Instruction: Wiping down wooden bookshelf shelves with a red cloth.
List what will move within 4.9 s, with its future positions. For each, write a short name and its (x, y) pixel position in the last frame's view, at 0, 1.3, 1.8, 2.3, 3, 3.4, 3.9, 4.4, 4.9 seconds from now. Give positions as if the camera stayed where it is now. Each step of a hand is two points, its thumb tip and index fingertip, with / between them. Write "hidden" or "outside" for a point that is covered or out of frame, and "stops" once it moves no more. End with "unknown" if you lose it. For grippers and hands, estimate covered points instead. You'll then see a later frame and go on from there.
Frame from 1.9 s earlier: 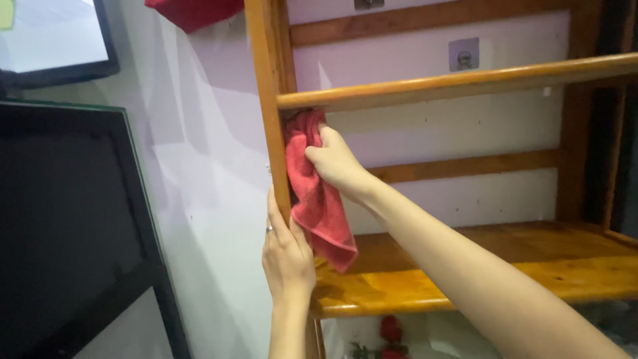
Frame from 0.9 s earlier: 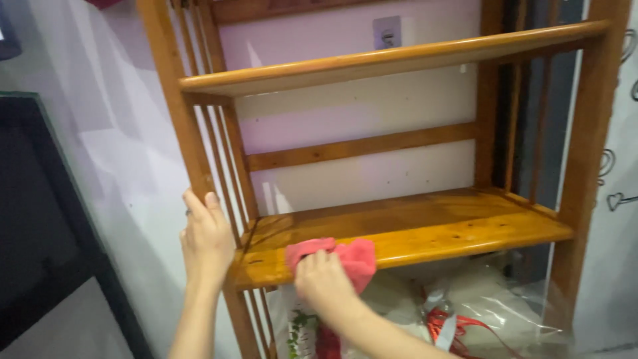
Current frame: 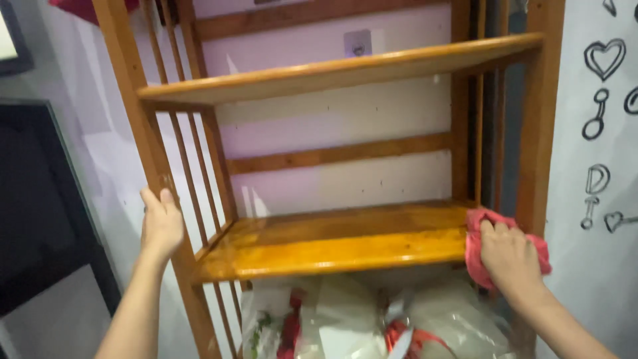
red cloth: (498, 247) (495, 228) (490, 236) (430, 244) (382, 242) (369, 278) (387, 326) (305, 306) (287, 312)
wrapped flower bouquet: (369, 321) (369, 321) (369, 321) (369, 321) (369, 321) (369, 321) (369, 321) (369, 321) (377, 345)
left hand: (165, 194)/(153, 193) (182, 241)/(158, 225) (196, 238)/(173, 225) (204, 234)/(179, 221) (200, 252)/(175, 236) (342, 324)/(338, 292) (381, 317)/(369, 301) (287, 306)/(283, 290) (270, 312)/(263, 295)
right hand: (494, 239)/(494, 238) (472, 217)/(477, 209) (467, 217)/(468, 215) (409, 228)/(407, 228) (362, 228)/(360, 228) (382, 262)/(373, 249) (388, 331)/(380, 322) (436, 350)/(430, 302) (424, 341)/(412, 297)

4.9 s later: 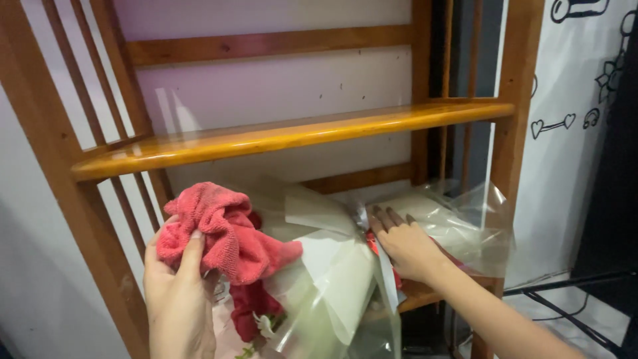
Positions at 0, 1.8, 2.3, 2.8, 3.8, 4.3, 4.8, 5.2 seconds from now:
red cloth: (221, 234) (222, 253) (228, 272) (251, 270) (439, 236) (449, 265) stops
wrapped flower bouquet: (339, 269) hidden outside stops
gray and pink handheld fan with lanyard: hidden (327, 253) (327, 253) (327, 253) (323, 254) (321, 255) (361, 241) (364, 245)
left hand: (194, 233)/(180, 217) (193, 246)/(191, 233) (201, 263)/(198, 250) (229, 256)/(221, 247) (341, 263)/(311, 281) (327, 265)/(318, 272) (357, 277)/(353, 255) (368, 286)/(352, 250)

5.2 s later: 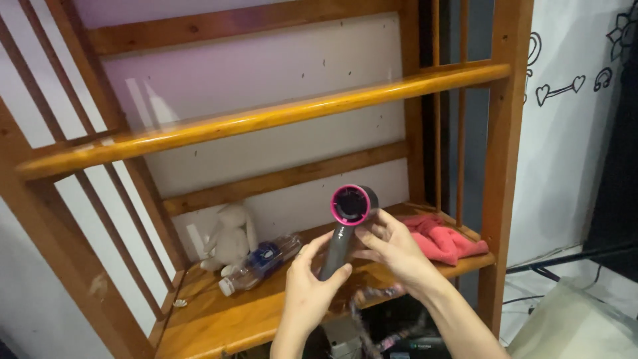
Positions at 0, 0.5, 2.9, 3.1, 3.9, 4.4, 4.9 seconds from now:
gray and pink handheld fan with lanyard: (345, 227) (301, 247) hidden hidden hidden hidden hidden
plastic water bottle with blue label: (261, 263) (261, 263) (261, 263) (261, 263) (261, 263) (259, 266) (223, 302)
left hand: (350, 268)/(334, 232) (316, 262)/(312, 251) unknown
right hand: (359, 229)/(353, 214) (333, 252)/(323, 235) (336, 264)/(322, 253) (332, 283)/(321, 285) (312, 303)/(301, 305) (327, 274)/(315, 266) (325, 271)/(314, 261)

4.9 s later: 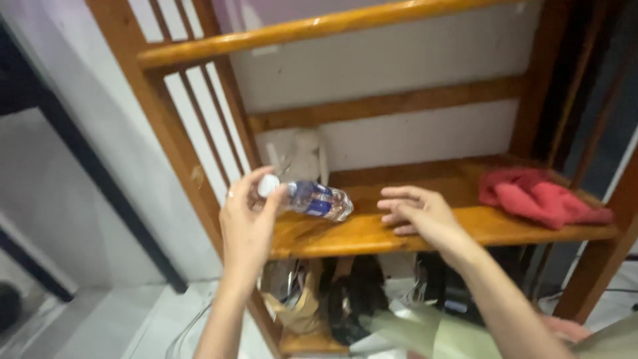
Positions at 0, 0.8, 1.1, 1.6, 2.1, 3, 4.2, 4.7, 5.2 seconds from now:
red cloth: (538, 197) (538, 197) (538, 197) (538, 197) (538, 197) (538, 197) (538, 197) (529, 192) (477, 187)
plastic water bottle with blue label: (307, 198) outside outside hidden hidden hidden hidden hidden hidden
white plush bunny: (302, 158) (302, 158) (302, 158) (302, 158) (308, 160) (508, 354) hidden (553, 336) (553, 336)
left hand: (280, 188)/(268, 173) outside/(239, 355) outside/(233, 354) (283, 296)/(286, 296) (326, 179)/(287, 160) (460, 351)/(466, 328) unknown
right hand: (398, 204)/(386, 193) outside/(255, 355) (280, 342)/(270, 333) (315, 246)/(304, 238) (418, 208)/(407, 199) (532, 193)/(512, 188) (575, 188)/(561, 180) (495, 208)/(506, 201) (454, 208)/(459, 207)

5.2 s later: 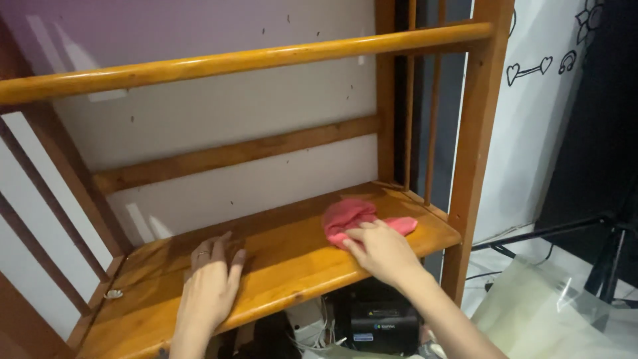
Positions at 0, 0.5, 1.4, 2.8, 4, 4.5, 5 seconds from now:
red cloth: (359, 221) (271, 263) (256, 286) (311, 259) (271, 243) (267, 240) (262, 245)
left hand: (241, 254)/(225, 233) (250, 259)/(244, 246) (222, 221)/(228, 208) (208, 212)/(199, 203) (208, 263)/(210, 272) (196, 238)/(169, 246) (211, 265)/(199, 256)
right hand: (346, 243)/(351, 240) (297, 280)/(273, 249) (321, 153)/(318, 162) (410, 116)/(403, 123) (364, 201)/(374, 216) (337, 188)/(343, 195) (338, 221)/(343, 220)

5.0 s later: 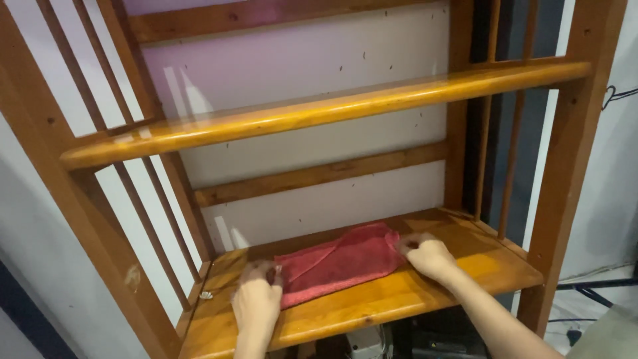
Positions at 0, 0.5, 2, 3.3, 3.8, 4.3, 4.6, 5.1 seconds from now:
red cloth: (337, 263) (342, 294) (339, 264) (242, 266) (222, 266) (221, 278) (219, 293) (220, 311)
left hand: (283, 274)/(272, 265) (295, 357)/(303, 354) (312, 284)/(299, 268) (268, 267)/(262, 264) (248, 261)/(231, 251) (242, 274)/(230, 261) (243, 290)/(231, 277) (242, 311)/(231, 292)
right hand: (400, 243)/(403, 243) (436, 280)/(425, 279) (398, 241)/(409, 240) (402, 265)/(418, 248) (396, 264)/(415, 243) (395, 267)/(415, 246) stops

